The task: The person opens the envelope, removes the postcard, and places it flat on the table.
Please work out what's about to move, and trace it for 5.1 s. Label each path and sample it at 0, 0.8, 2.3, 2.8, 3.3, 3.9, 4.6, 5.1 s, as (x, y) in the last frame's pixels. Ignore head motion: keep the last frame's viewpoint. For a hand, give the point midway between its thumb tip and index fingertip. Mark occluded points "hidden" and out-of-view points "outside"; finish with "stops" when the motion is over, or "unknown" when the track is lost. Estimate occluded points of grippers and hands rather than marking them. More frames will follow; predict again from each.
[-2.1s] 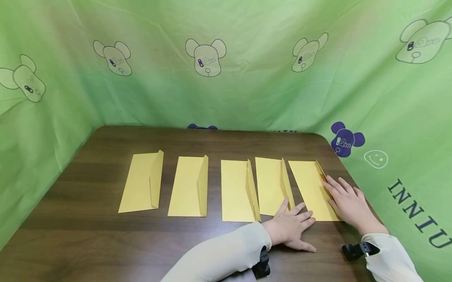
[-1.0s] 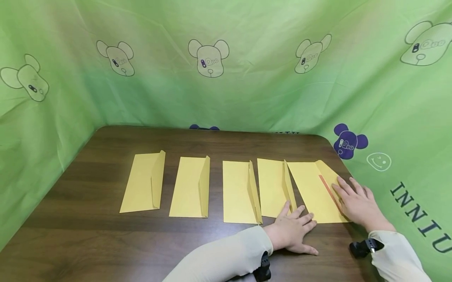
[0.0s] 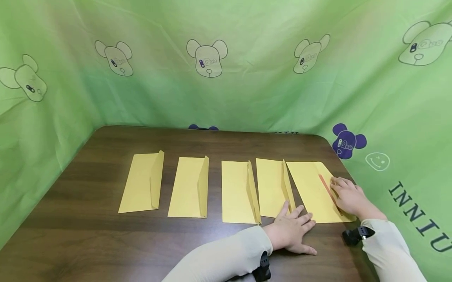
right hand: (344, 189) (343, 187) (335, 178) (336, 180) stops

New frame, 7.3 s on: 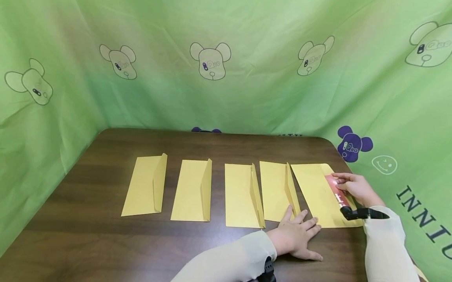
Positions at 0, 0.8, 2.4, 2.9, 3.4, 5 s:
red postcard with white characters: (338, 194) (338, 193) (338, 192) (341, 190) (344, 188) (329, 157)

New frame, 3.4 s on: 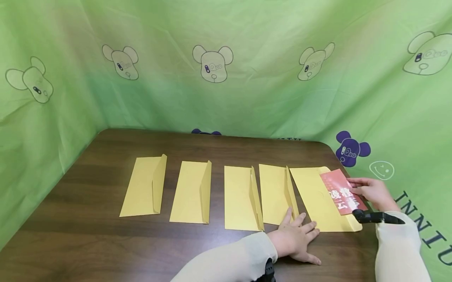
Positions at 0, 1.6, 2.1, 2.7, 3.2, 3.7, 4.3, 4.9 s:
red postcard with white characters: (343, 192) (328, 161) (320, 152) (310, 153) (306, 153) stops
right hand: (360, 187) (352, 161) (344, 157) (335, 161) (334, 159) (339, 156) (340, 156) (336, 155)

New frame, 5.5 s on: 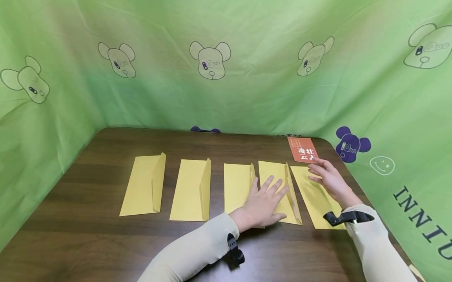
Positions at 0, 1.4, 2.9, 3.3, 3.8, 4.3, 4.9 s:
left hand: (300, 200) (285, 207) unknown
right hand: (322, 162) (289, 190) (308, 194) (307, 194) (307, 192) (300, 189) (301, 190)

